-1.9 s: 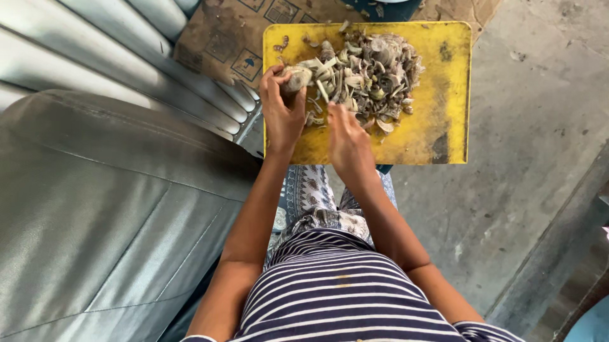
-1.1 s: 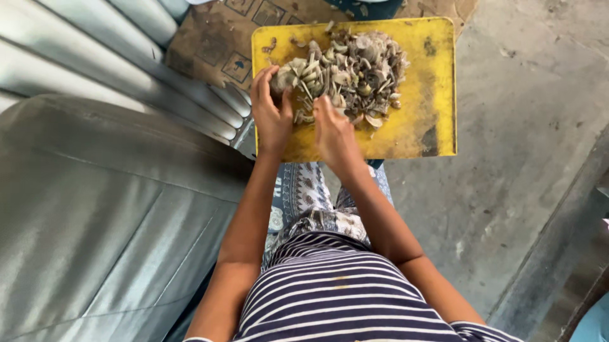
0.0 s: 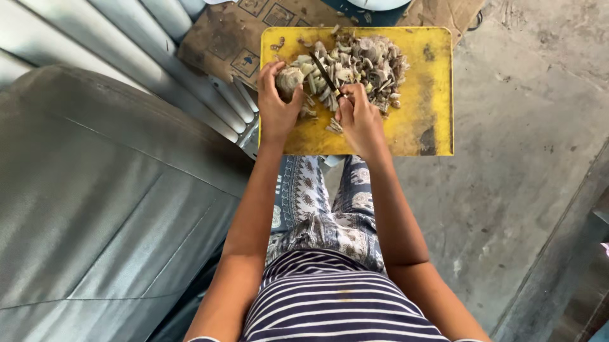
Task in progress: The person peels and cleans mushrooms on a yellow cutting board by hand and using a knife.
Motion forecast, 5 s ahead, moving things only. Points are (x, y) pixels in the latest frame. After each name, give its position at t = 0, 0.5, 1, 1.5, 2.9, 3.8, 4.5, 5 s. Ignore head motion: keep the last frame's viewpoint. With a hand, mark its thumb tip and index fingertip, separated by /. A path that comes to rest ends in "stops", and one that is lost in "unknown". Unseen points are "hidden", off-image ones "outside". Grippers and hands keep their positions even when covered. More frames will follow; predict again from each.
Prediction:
small knife with dark handle: (334, 89) (334, 93) (316, 79) (314, 78) (321, 94) (320, 87) (323, 98) (316, 95)
round pale mushroom chunk: (289, 81) (296, 83) (300, 89) (297, 85) (299, 80) (297, 81) (297, 79) (288, 77)
left hand: (299, 86)/(280, 63) (304, 95)/(292, 70) (307, 103)/(294, 76) (309, 92)/(291, 72) (290, 78)/(287, 65) (299, 78)/(287, 68) (301, 75)/(287, 68) (296, 75)/(283, 66)
right hand: (343, 100)/(342, 92) (341, 108)/(341, 95) (324, 93)/(322, 80) (320, 98)/(318, 84) (322, 109)/(323, 96) (321, 95)/(320, 79) (325, 107)/(332, 112) (315, 104)/(324, 104)

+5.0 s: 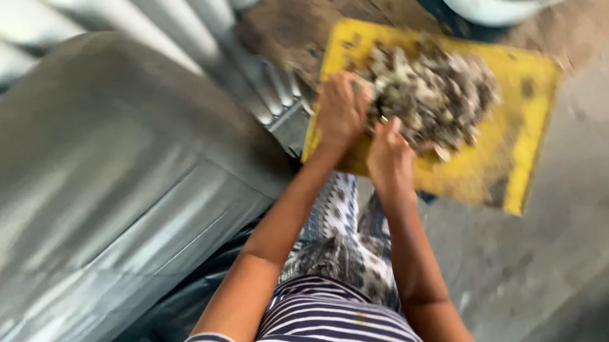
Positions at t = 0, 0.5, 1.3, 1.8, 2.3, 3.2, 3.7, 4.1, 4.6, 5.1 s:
small knife with dark handle: (382, 117) (382, 111) (393, 125) (383, 123) (388, 106) (375, 110) (394, 134) (419, 138) (444, 147) (421, 139)
round pale mushroom chunk: (357, 90) (364, 93) (368, 96) (367, 91) (369, 95) (367, 95) (364, 104) (357, 76) (421, 61) (406, 57)
left hand: (367, 90)/(354, 77) (371, 92)/(358, 75) (369, 97)/(358, 80) (370, 95)/(356, 81) (373, 98)/(356, 84) (371, 100)/(357, 85) (366, 109)/(359, 89) (344, 74)/(339, 59) (414, 58)/(419, 42) (407, 75)/(407, 54)
right hand: (379, 126)/(388, 128) (379, 119)/(389, 121) (396, 138)/(400, 126) (378, 146)/(388, 122) (392, 117)/(395, 106) (374, 129)/(377, 108) (400, 144)/(402, 134) (428, 152)/(424, 148) (455, 158)/(452, 151) (433, 151)/(429, 148)

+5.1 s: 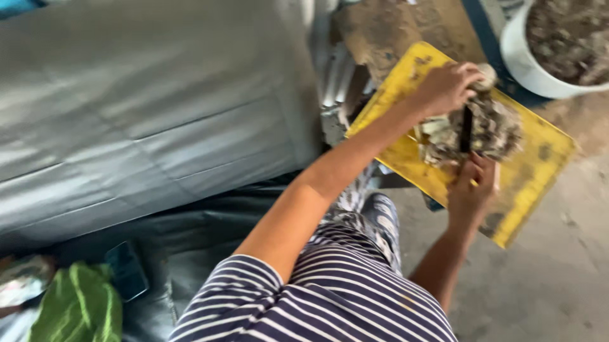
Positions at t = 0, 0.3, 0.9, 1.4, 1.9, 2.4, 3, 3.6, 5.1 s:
small knife with dark handle: (466, 148) (475, 145) (478, 147) (468, 139) (468, 131) (465, 133) (446, 132) (434, 126) (435, 118)
round pale mushroom chunk: (482, 77) (497, 74) stops
pale layered mushroom slice: (436, 127) (436, 127) (452, 106) (444, 94) (449, 101) (441, 97) (447, 100) (440, 100) (432, 107)
left hand: (475, 94)/(484, 75) (453, 129)/(477, 83) (448, 118)/(450, 98) (439, 100)/(440, 85) (437, 114)/(442, 99) (433, 105)/(435, 91) (435, 101)/(438, 94) (430, 100)/(427, 97) (430, 105)/(429, 99)
right hand: (472, 162)/(469, 159) (477, 153)/(475, 149) (484, 157)/(484, 153) (475, 149)/(476, 143) (473, 142)/(473, 138) (463, 141)/(464, 137) (442, 147)/(450, 141) (429, 150)/(441, 127) (432, 138)/(442, 121)

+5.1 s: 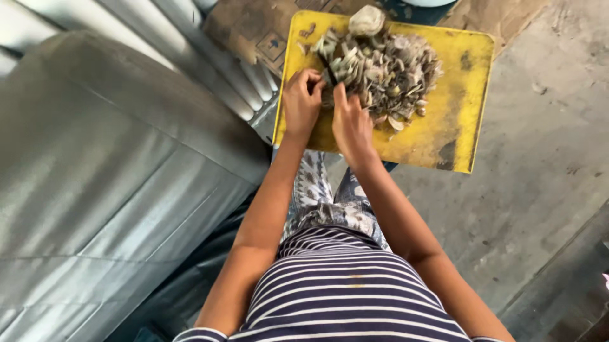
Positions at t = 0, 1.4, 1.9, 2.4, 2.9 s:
small knife with dark handle: (336, 85) (435, 105) (474, 97) (462, 91) (458, 93)
round pale mushroom chunk: (366, 22) (366, 22) (366, 22) (357, 5) outside
left hand: (321, 79)/(316, 75) (352, 82)/(344, 63) (344, 35)/(331, 13) (370, 16)/outside (297, 15)/outside
right hand: (343, 106)/(341, 86) (433, 111)/(441, 110) (464, 110)/(481, 104) (433, 97)/(459, 80) (402, 54)/(426, 33)

